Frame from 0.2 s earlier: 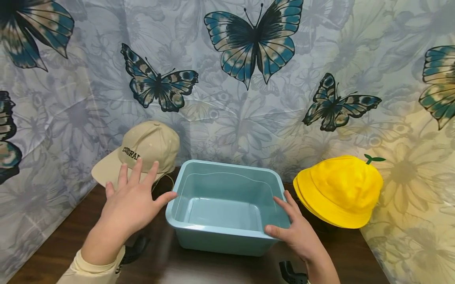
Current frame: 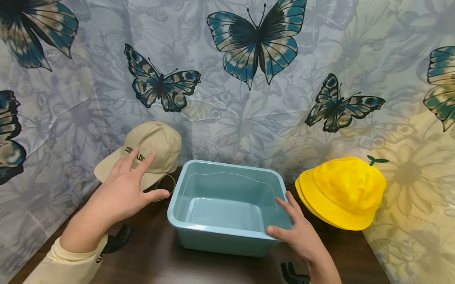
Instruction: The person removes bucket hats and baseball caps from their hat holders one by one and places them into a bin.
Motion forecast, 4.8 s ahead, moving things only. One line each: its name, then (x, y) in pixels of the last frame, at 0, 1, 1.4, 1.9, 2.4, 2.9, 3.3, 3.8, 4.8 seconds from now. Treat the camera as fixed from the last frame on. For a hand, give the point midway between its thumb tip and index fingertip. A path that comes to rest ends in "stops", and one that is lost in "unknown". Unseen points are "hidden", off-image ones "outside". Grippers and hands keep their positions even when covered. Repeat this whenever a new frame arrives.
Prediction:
beige COLORADO baseball cap: (152, 148) (152, 148) (152, 148) (145, 158) (140, 155) (138, 150) (136, 136) (144, 124) (224, 170)
left hand: (168, 170) (155, 129) (160, 134) (158, 136) (154, 128) (149, 121) (137, 108) (138, 94) (232, 141)

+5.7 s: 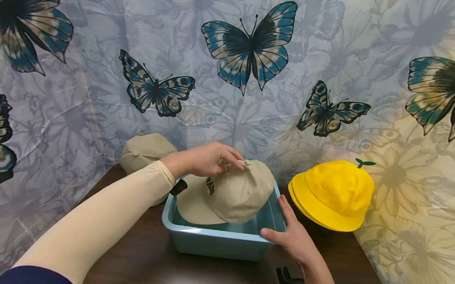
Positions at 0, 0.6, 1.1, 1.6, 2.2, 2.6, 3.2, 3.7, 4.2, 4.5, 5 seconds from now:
beige COLORADO baseball cap: (229, 194) (232, 205) (230, 209) (227, 217) stops
left hand: (241, 170) (243, 182) (243, 188) (242, 194) (241, 196) (232, 180) (182, 147) (140, 161) (142, 160) (146, 158) (150, 156)

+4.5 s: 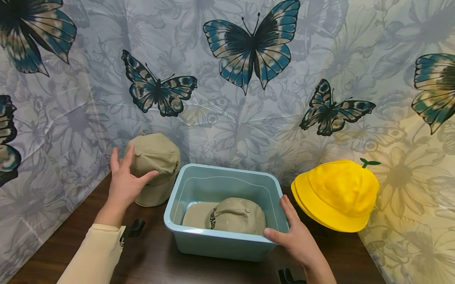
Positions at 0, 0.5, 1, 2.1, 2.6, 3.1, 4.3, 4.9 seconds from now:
beige SPORT baseball cap: (154, 166) (154, 166) (155, 166) (152, 168) (145, 164) (133, 158) (112, 128) (185, 166)
left hand: (148, 158) (153, 156) (153, 156) (141, 155) (130, 147) (118, 135) (97, 97) (196, 134)

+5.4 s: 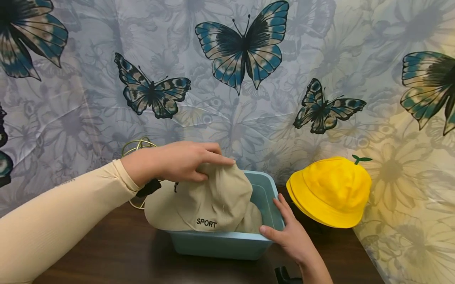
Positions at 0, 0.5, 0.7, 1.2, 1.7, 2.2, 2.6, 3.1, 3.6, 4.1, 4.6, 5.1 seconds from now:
beige SPORT baseball cap: (205, 199) (217, 191) (221, 189) (228, 199) (228, 205) (229, 211) (226, 214) stops
left hand: (224, 170) (237, 163) (241, 164) (251, 176) (250, 182) (252, 191) (247, 201) (229, 192) (187, 190) (189, 203) (186, 207) (185, 207)

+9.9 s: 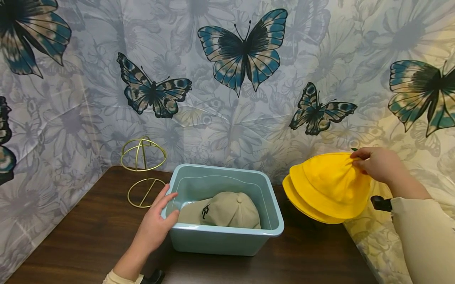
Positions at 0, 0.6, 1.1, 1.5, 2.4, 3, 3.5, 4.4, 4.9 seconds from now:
yellow bucket hat with sprout: (333, 185) (347, 170) (355, 154) (347, 143) (306, 141) (266, 155) (247, 170) (224, 192) (223, 188)
right hand: (361, 162) (380, 146) (392, 126) (385, 111) (334, 104) (290, 118) (271, 133) (245, 157) (242, 155)

